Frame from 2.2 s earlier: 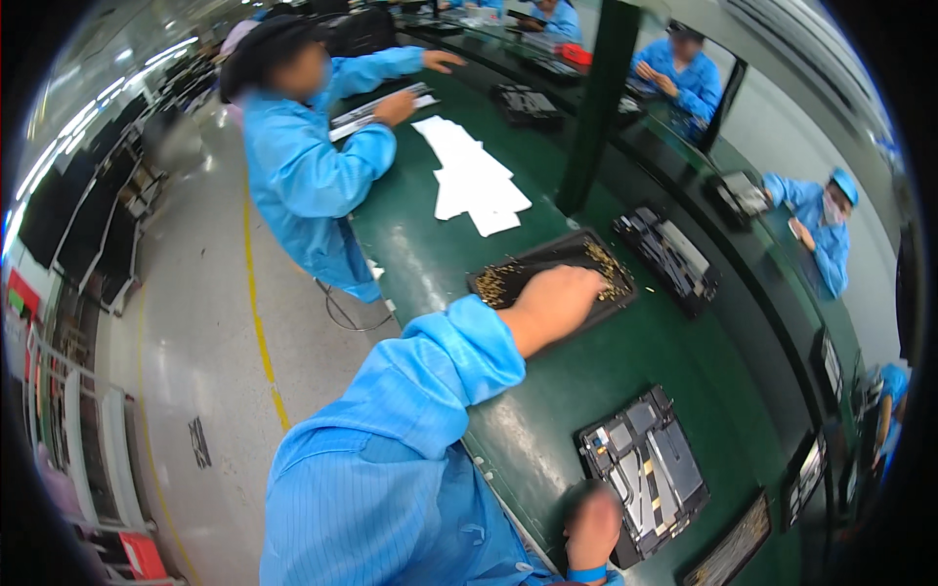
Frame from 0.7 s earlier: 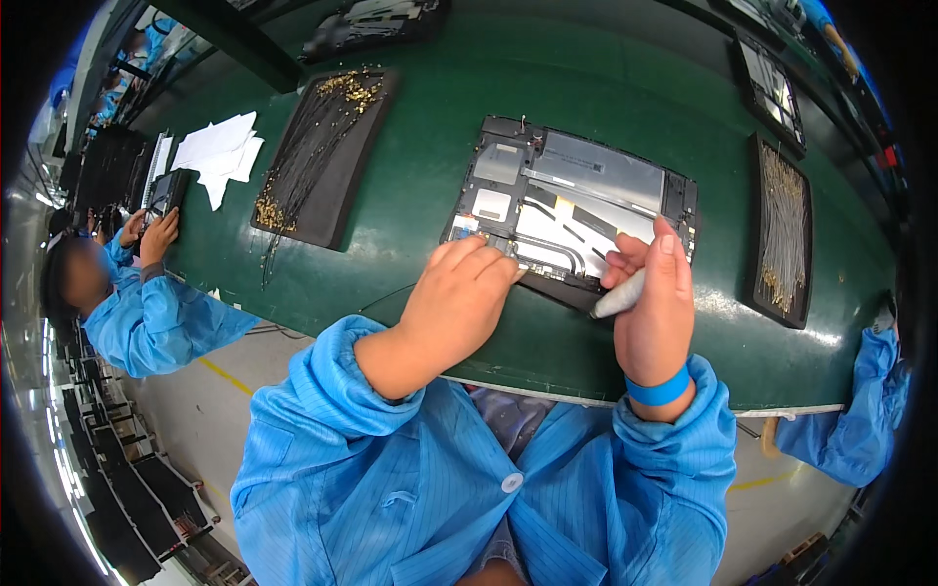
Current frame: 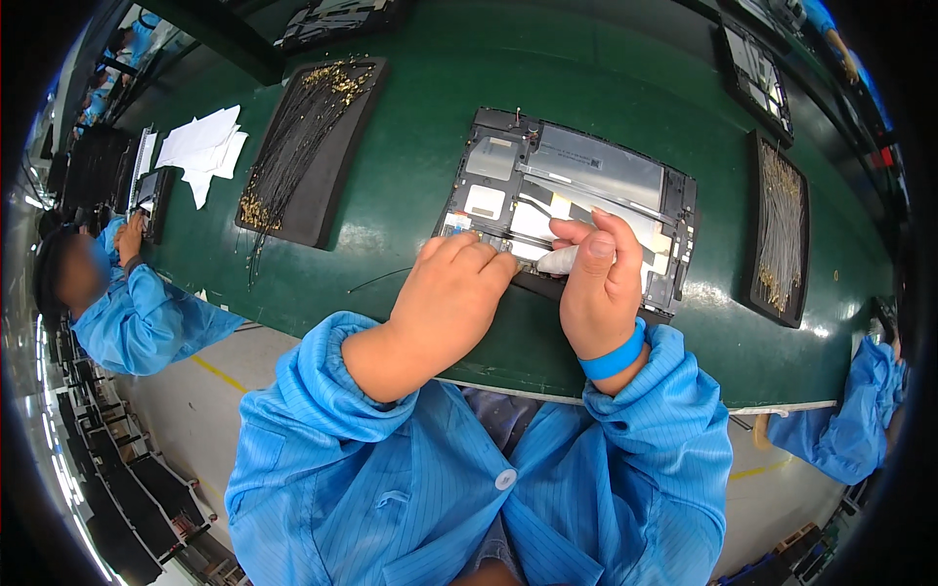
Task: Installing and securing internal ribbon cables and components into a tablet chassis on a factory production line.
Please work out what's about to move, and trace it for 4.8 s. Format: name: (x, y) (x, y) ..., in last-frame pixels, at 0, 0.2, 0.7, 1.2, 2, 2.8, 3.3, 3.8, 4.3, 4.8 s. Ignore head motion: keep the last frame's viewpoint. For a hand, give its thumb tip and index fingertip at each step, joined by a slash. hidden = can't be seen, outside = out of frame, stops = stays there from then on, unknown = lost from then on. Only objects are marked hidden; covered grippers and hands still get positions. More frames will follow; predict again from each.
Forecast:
white pointed pressing tool: (560, 261) (535, 256) (539, 251) (551, 247) (541, 257) hidden hidden hidden (637, 410) (652, 309)
thin black cable with gold ends: (384, 277) (387, 263) (394, 231) (401, 204) (480, 289) (490, 164) stops
thin gray cable with gold ends: hidden hidden hidden hidden hidden hidden (765, 281) (784, 322) (585, 304) hidden
left hand: (495, 283)/(505, 265) (483, 287)/(487, 270) (505, 269)/(504, 258) (419, 228)/(428, 238) (482, 290)/(490, 291) (434, 254)/(450, 272) (435, 260)/(450, 273) (472, 287)/(473, 290) (571, 382)/(596, 369) (559, 298)/(578, 282)
right hand: (585, 245)/(587, 214) (562, 240)/(555, 218) (546, 211)/(544, 202) (568, 213)/(565, 191) (549, 188)/(540, 177) (765, 290)/(766, 292) (764, 290)/(758, 295) (791, 333)/(776, 339) (615, 383)/(605, 393) (705, 261)/(686, 238)

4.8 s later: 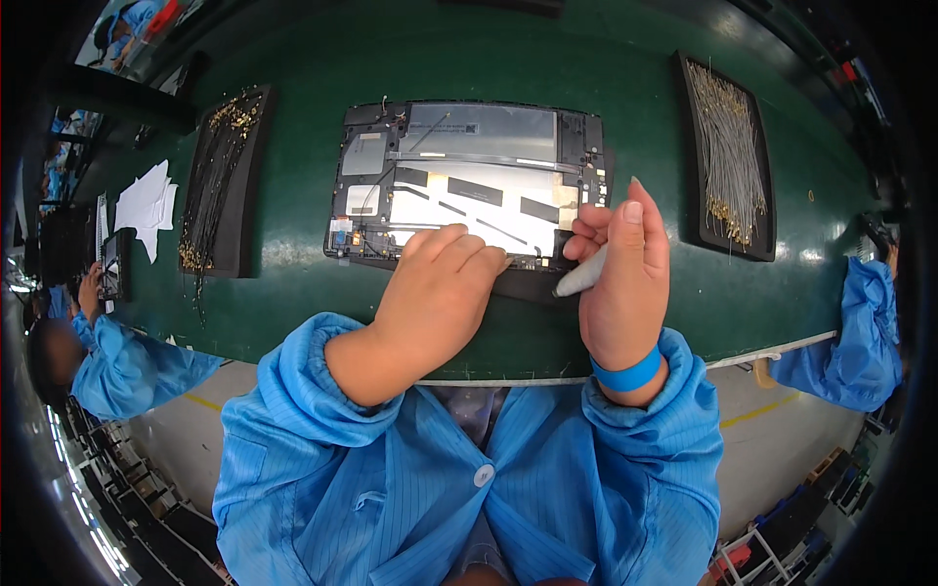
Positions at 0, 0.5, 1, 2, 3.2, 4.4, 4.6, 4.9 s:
open tablet chassis on foam pad: (469, 188) (469, 188) (469, 188) (463, 190) outside stops
open tablet chassis on foam pad: outside outside outside outside outside (449, 207) (517, 224) (517, 224)
white pointed pressing tool: (583, 274) (559, 251) (551, 251) (622, 307) (556, 258) (486, 386) (493, 368) (494, 361)
right hand: (633, 208)/(614, 186) (602, 224)/(600, 192) (584, 225)/(585, 202) (611, 225)/(597, 235) (554, 189)/(564, 173) (473, 389)/(451, 349) (469, 385)/(454, 349) (469, 372)/(463, 342)

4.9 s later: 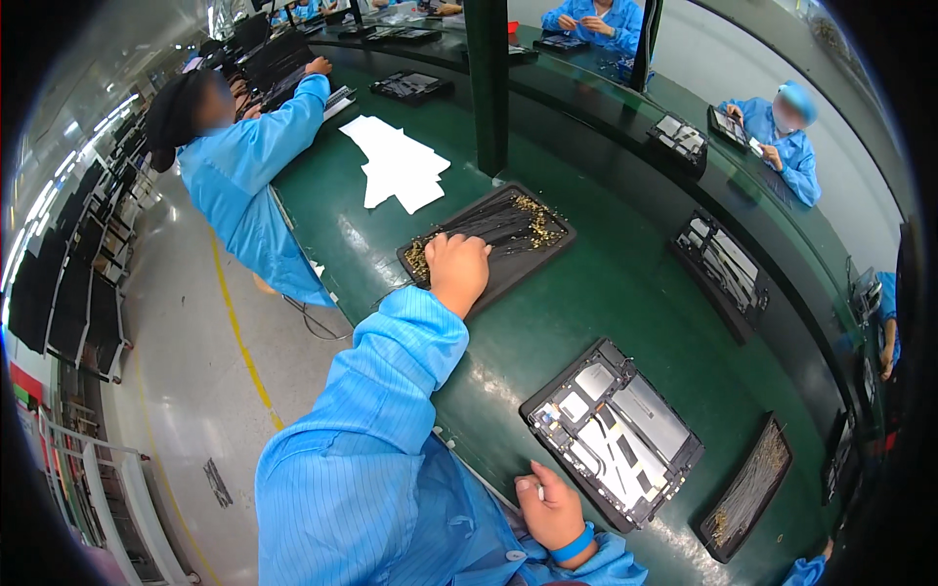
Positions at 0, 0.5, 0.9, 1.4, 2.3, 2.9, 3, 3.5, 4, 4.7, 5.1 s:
white pointed pressing tool: (539, 492) hidden hidden hidden (610, 498) (603, 468) (602, 466) (586, 449) (603, 451) (595, 457) hidden
thin black cable with gold ends: hidden hidden (516, 225) (498, 288) (460, 410) (459, 410) (461, 410) (462, 407) (506, 367) (529, 444) (558, 414)
left hand: (485, 246)/(479, 246) (489, 237)/(482, 243) (505, 232)/(498, 239) (553, 443)/(562, 431) (552, 458)/(565, 451) (551, 457)/(563, 449) (552, 457)/(563, 449) (551, 459)/(566, 448) (521, 387)/(520, 392) (533, 459)/(537, 449) (513, 431)/(514, 430)
right hand: (522, 488)/(530, 470) (534, 481)/(539, 463) (537, 487)/(539, 469) (595, 493)/(594, 482) (656, 472)/(644, 456) (622, 473)/(636, 452) (619, 471)/(635, 451) (591, 443)/(599, 435) (640, 436)/(635, 420) (624, 428)/(627, 411) (543, 403)/(543, 401)

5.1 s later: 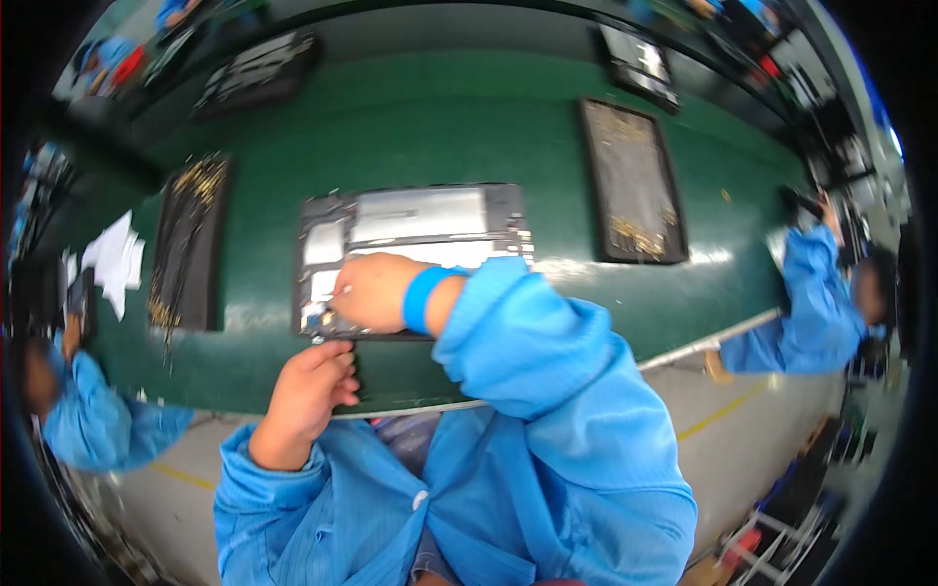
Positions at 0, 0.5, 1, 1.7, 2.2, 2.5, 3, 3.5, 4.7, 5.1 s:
white pointed pressing tool: hidden hidden hidden (519, 309) (505, 312) (483, 305) (512, 301) (513, 296) hidden (537, 314)
thin black cable with gold ends: (387, 290) (378, 226) stops
thin gray cable with gold ends: hidden (641, 261) (543, 295) (342, 357) (339, 357) (339, 351) hidden hidden hidden hidden
left hand: (348, 356)/(356, 350) (327, 332)/(345, 342) (426, 390)/(425, 351) (446, 332)/(451, 315) (449, 334)/(454, 318) (440, 330)/(448, 317) (455, 328)/(458, 318) (455, 327)/(459, 315) (444, 332)/(450, 320) (379, 290)/(375, 274)
right hand: (340, 307)/(349, 301) (650, 274)/(653, 274) (549, 351)/(544, 339) (556, 279)/(546, 254) (537, 302)/(539, 270) (513, 300)/(515, 267) (546, 283)/(538, 258) (547, 276)/(535, 260) (500, 291)/(488, 281) (557, 258)/(551, 250)

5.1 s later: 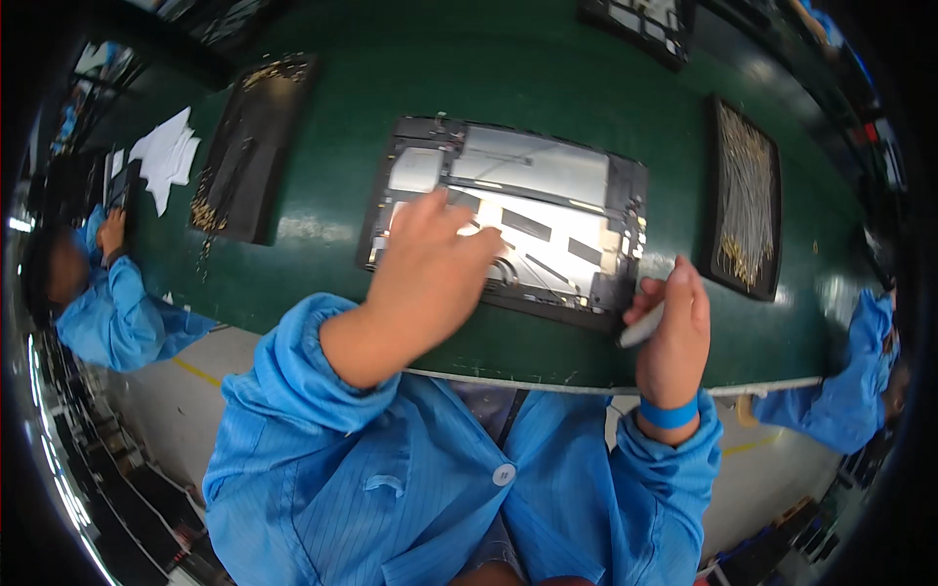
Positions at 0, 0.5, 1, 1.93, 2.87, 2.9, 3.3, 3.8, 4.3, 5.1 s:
open tablet chassis on foam pad: (509, 217) (484, 192) outside outside stops
open tablet chassis on foam pad: (640, 22) (640, 22) (640, 22) outside (518, 190) (520, 206) (521, 229) stops
white pointed pressing tool: (642, 327) (624, 347) (518, 36) (609, 57) (410, 367) (414, 365) (473, 374) (482, 376) hidden hidden
thin black cable with gold ends: hidden hidden hidden hidden hidden hidden hidden (256, 125) (267, 273) (324, 324)
left hand: (483, 252)/(484, 233) (332, 169)/(347, 168) (395, 163)/(383, 170) (402, 169)/(382, 173) (421, 172)/(431, 138) (421, 177)/(440, 145) (309, 111)/(298, 107) (252, 130)/(258, 144) (389, 280)/(393, 249) (435, 379)/(456, 360)
right hand: (685, 278)/(672, 261) (622, 240)/(594, 253) outside (623, 14)/(602, 28) (433, 336)/(430, 338) (430, 356)/(431, 351) (424, 344)/(424, 340) (432, 341)/(431, 342) (491, 288)/(497, 238) (476, 379)/(475, 384)

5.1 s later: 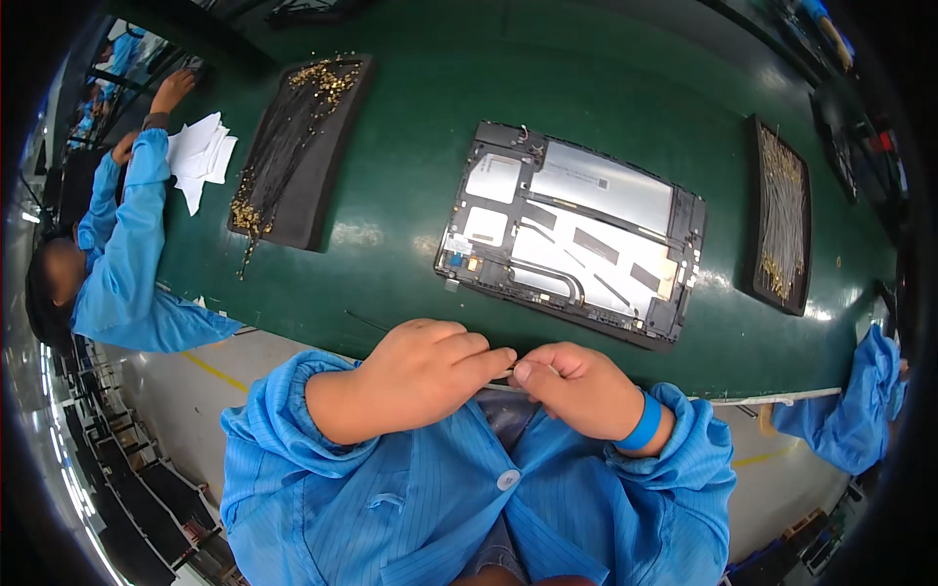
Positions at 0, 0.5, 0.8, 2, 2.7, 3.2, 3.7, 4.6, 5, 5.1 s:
white pointed pressing tool: hidden (572, 395) (585, 338) (547, 277) (544, 287) (548, 281) (559, 270) hidden hidden hidden
thin black cable with gold ends: (372, 324) (389, 314) (376, 296) (397, 277) (392, 245) (418, 243) (486, 321) (513, 222) (525, 174) (525, 174)
left hand: (481, 375)/(501, 356) (512, 357)/(523, 340) (495, 305)/(504, 288) (505, 308)/(512, 289) (426, 251)/(440, 257) (419, 277)/(412, 250) (485, 342)/(486, 314) (442, 295)/(461, 299) (446, 292)/(468, 299) (449, 293)/(470, 300)
right hand: (521, 373)/(517, 380) (550, 346)/(541, 360) (598, 267)/(581, 253) (534, 272)/(534, 263) (551, 271)/(558, 244) (563, 257)/(565, 226) (586, 227)/(577, 208) (584, 191)/(577, 191) (753, 266)/(750, 271) (751, 267)/(750, 270)

